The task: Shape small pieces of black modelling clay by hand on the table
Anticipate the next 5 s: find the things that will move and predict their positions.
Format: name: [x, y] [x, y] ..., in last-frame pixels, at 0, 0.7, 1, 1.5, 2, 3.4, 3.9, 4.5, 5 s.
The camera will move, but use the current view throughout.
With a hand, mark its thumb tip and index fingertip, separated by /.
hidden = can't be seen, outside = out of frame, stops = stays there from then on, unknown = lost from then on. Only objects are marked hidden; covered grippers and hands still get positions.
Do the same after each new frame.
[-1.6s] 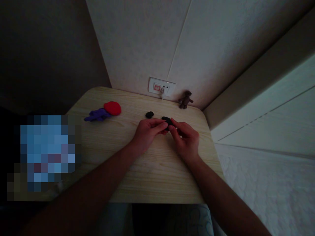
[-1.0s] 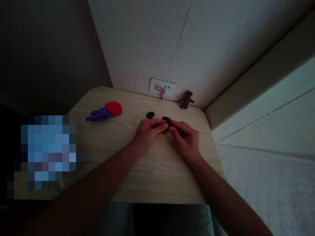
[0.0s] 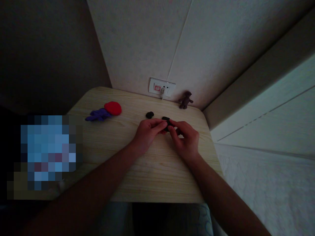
right hand: [170, 129]/[168, 120] [166, 132]/[167, 120] [165, 133]/[168, 122] [167, 132]/[168, 120] [167, 132]/[170, 119] [165, 135]/[166, 123] stops

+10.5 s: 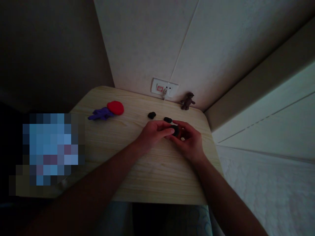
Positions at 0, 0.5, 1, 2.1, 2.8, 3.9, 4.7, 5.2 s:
black clay disc: [175, 130] [175, 128] [175, 130] [179, 137] stops
left hand: [176, 130]/[176, 129] [176, 130]/[172, 128] [175, 130]/[173, 128] [179, 141]/[174, 125] [178, 141]/[175, 124] [166, 123]/[168, 120] [166, 124]/[168, 121] [126, 118]/[119, 123]
right hand: [168, 136]/[172, 124] [170, 134]/[173, 121] [169, 135]/[171, 123] [165, 139]/[167, 137] [165, 142]/[171, 142] [165, 137]/[173, 140] [169, 137]/[175, 141] [168, 136]/[174, 141]

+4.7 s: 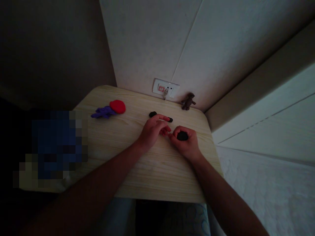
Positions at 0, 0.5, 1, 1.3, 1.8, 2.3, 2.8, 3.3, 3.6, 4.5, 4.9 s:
black clay disc: [183, 136] [180, 136] [180, 137] [180, 136] [185, 131] [181, 124] stops
left hand: [167, 123]/[169, 121] [128, 116]/[121, 121] [114, 117]/[105, 125] [152, 121]/[147, 125] [176, 122]/[172, 128] [181, 124]/[180, 124] [182, 122]/[179, 121] [180, 122]/[177, 121] [181, 123]/[179, 120] [181, 122]/[181, 119] [182, 123]/[181, 121]
right hand: [169, 136]/[175, 140] [168, 135]/[175, 140] [168, 136]/[174, 140] [169, 135]/[174, 139] [173, 130]/[178, 130] [178, 129]/[182, 118] [180, 127]/[180, 120] [177, 128]/[175, 121] [179, 127]/[180, 120] stops

